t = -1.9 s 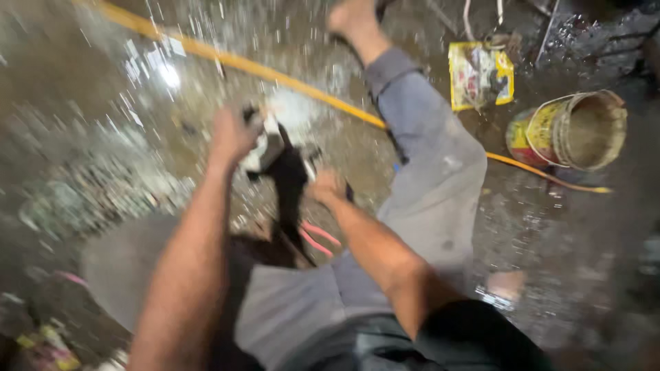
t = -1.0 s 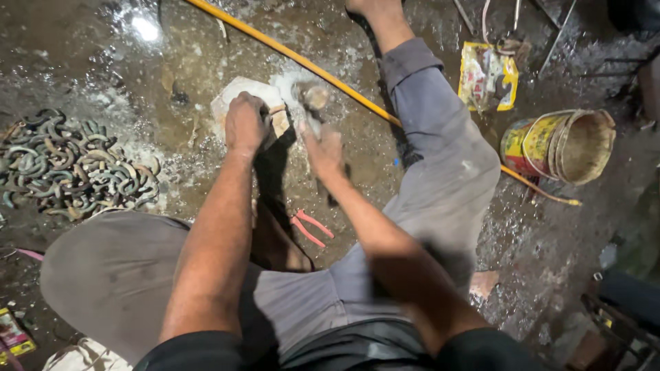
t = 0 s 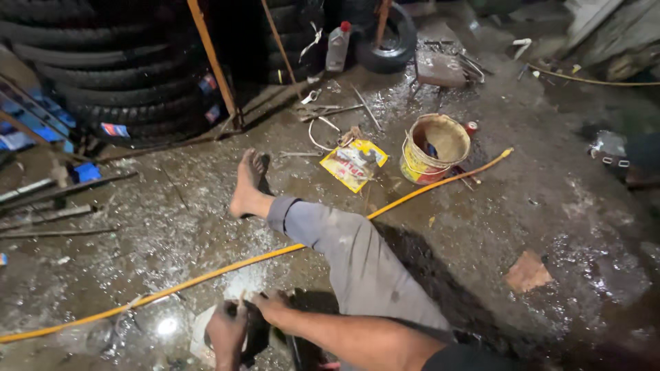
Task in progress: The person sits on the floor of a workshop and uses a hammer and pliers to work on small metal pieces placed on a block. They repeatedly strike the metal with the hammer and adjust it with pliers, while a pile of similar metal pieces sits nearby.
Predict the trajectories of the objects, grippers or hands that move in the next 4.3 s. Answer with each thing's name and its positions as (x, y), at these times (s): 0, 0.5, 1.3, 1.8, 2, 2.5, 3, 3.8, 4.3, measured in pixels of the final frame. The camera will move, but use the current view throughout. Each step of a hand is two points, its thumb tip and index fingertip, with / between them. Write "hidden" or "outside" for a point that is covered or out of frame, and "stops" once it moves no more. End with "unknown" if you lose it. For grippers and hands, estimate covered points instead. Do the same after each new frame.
small curved metal piece: (243, 300) hidden hidden (144, 302) (121, 325) (134, 317) (202, 299) (198, 287) (220, 267)
left hand: (243, 306)/(235, 306) (215, 311)/(205, 310) (139, 324)/(136, 322) (138, 319)/(130, 312) (136, 322)/(132, 320) (148, 320)/(140, 319) (200, 308)/(207, 302) (206, 288)/(200, 293) (226, 273)/(219, 282)
right hand: (253, 300)/(263, 299) (243, 299)/(247, 297) (210, 358)/(198, 345) (214, 361)/(201, 349) (200, 364)/(190, 350) (205, 354)/(212, 340) (207, 300)/(209, 299) (244, 356)/(243, 338) (272, 356)/(275, 343)

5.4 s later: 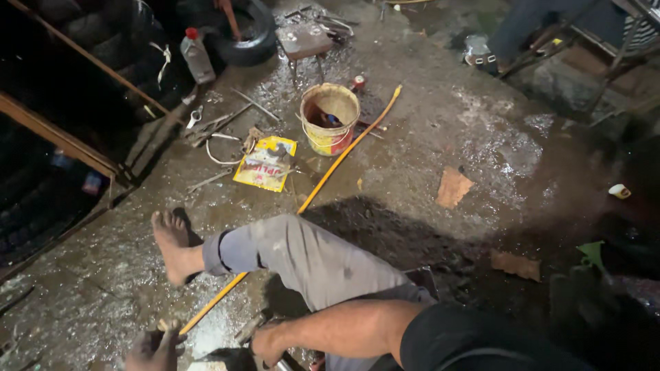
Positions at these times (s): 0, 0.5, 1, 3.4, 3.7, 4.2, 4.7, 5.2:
red-handled pliers: (316, 364) (316, 364) hidden (306, 361) (309, 362) (250, 333) (213, 346) (212, 319)
small curved metal piece: (167, 326) (164, 333) (165, 336) hidden outside (56, 334) (129, 342) (164, 333)
left hand: (175, 322)/(170, 332) (169, 337)/(167, 341) (170, 334)/(173, 338) outside/(51, 366) outside/(44, 366) (48, 352)/(47, 335) (136, 345)/(137, 338) (169, 339)/(172, 338)
right hand: (271, 364)/(269, 353) (272, 366)/(272, 356) (275, 361)/(275, 354) (297, 350)/(299, 347) (311, 350)/(309, 351) (268, 349)/(273, 337) (229, 361)/(234, 356) (237, 338)/(249, 336)

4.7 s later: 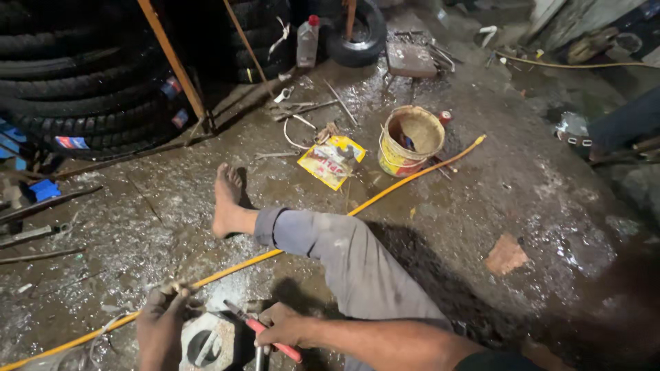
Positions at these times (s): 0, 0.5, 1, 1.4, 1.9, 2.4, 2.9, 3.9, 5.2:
red-handled pliers: (260, 329) (260, 301) (259, 311) (257, 312) (259, 311) (252, 305) (253, 311) (250, 321) (269, 305)
small curved metal piece: (180, 289) (204, 290) (206, 295) (207, 296) (209, 294) (204, 290) (207, 300) hidden hidden
left hand: (185, 294)/(187, 287) (207, 298)/(209, 298) (208, 302)/(206, 299) (209, 303)/(208, 299) (210, 302)/(210, 297) (210, 299)/(207, 296) (209, 308)/(204, 300) (203, 310)/(203, 302) (223, 296)/(220, 292)
right hand: (257, 345)/(262, 341) (268, 325)/(277, 327) (265, 331)/(277, 329) (264, 334)/(276, 328) (264, 335)/(278, 329) (262, 329)/(273, 324) (264, 332)/(276, 326) (251, 340)/(264, 334) (272, 322)/(274, 314)

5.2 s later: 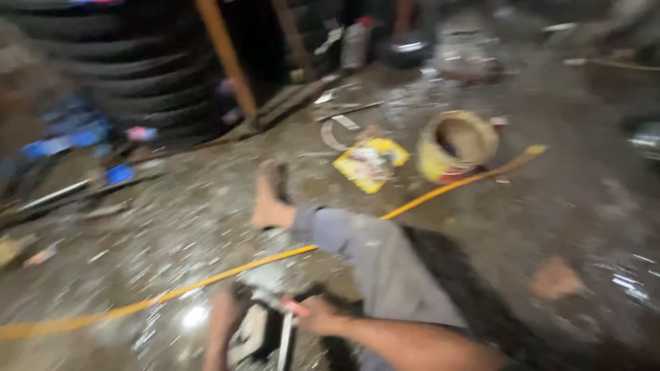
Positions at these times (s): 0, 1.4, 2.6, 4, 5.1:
red-handled pliers: (291, 306) (273, 315) (281, 321) (323, 307) (323, 307)
small curved metal piece: hidden (240, 302) hidden (250, 311) (251, 319)
left hand: (248, 294)/(245, 290) (233, 303)/(234, 303) (234, 301)/(233, 302) (246, 312)/(238, 311) (251, 325)/(249, 321)
right hand: (293, 323)/(295, 315) (279, 334)/(292, 329) (294, 325)/(300, 320) (287, 326)/(287, 292) (292, 328)/(292, 307)

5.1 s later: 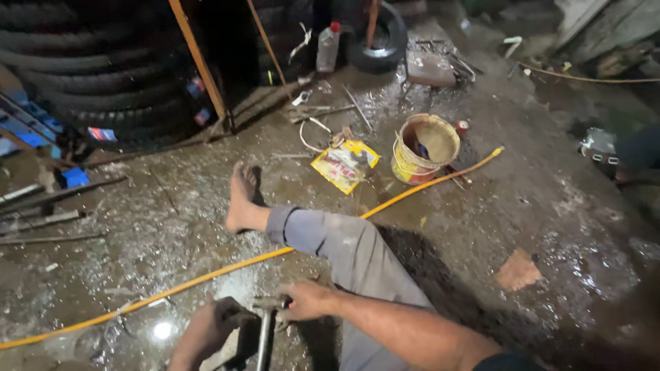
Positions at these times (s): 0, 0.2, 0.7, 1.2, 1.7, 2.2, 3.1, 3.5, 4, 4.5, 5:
small curved metal piece: (243, 312) (240, 307) (240, 305) (240, 303) hidden hidden (241, 277) hidden hidden hidden (235, 295)
left hand: (243, 318)/(241, 315) (242, 316)/(238, 312) (235, 307)/(231, 304) (240, 305)/(233, 304) (237, 288)/(226, 287) (252, 262)/(250, 261) (237, 276)/(231, 278) (242, 313)/(234, 308) (236, 292)/(231, 289) (228, 292)/(222, 291) (230, 293)/(226, 293)
right hand: (284, 321)/(284, 300) (285, 324)/(291, 305) (265, 348)/(230, 304) (377, 298)/(357, 224) (318, 261)/(312, 217) (221, 339)/(191, 282) (288, 318)/(278, 269) (299, 332)/(294, 243) (276, 298)/(287, 226) (243, 368)/(233, 285) (280, 316)/(297, 244)

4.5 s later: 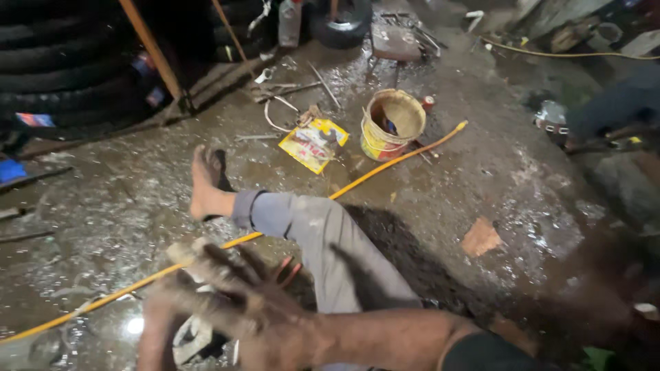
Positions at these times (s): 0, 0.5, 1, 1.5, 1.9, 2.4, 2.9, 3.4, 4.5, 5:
small curved metal piece: hidden (205, 289) (208, 288) (204, 289) (192, 285) (189, 278) (204, 272) (204, 276) (211, 279) (215, 268)
left hand: (197, 286)/(191, 286) (199, 287)/(195, 288) (197, 290)/(195, 294) (193, 288)/(191, 290) (193, 284)/(186, 282) (187, 277)/(182, 272) (202, 272)/(196, 268) (198, 280)/(194, 276) (205, 280)/(203, 277) (206, 279)/(201, 275)
right hand: (218, 362)/(201, 278) (255, 306)/(268, 230) (253, 295)/(261, 235) (265, 328)/(262, 302) (266, 322)/(264, 303) (250, 319)/(245, 255) (267, 331)/(260, 303) (262, 327)/(260, 307) (250, 287)/(257, 270) (287, 307)/(282, 299)

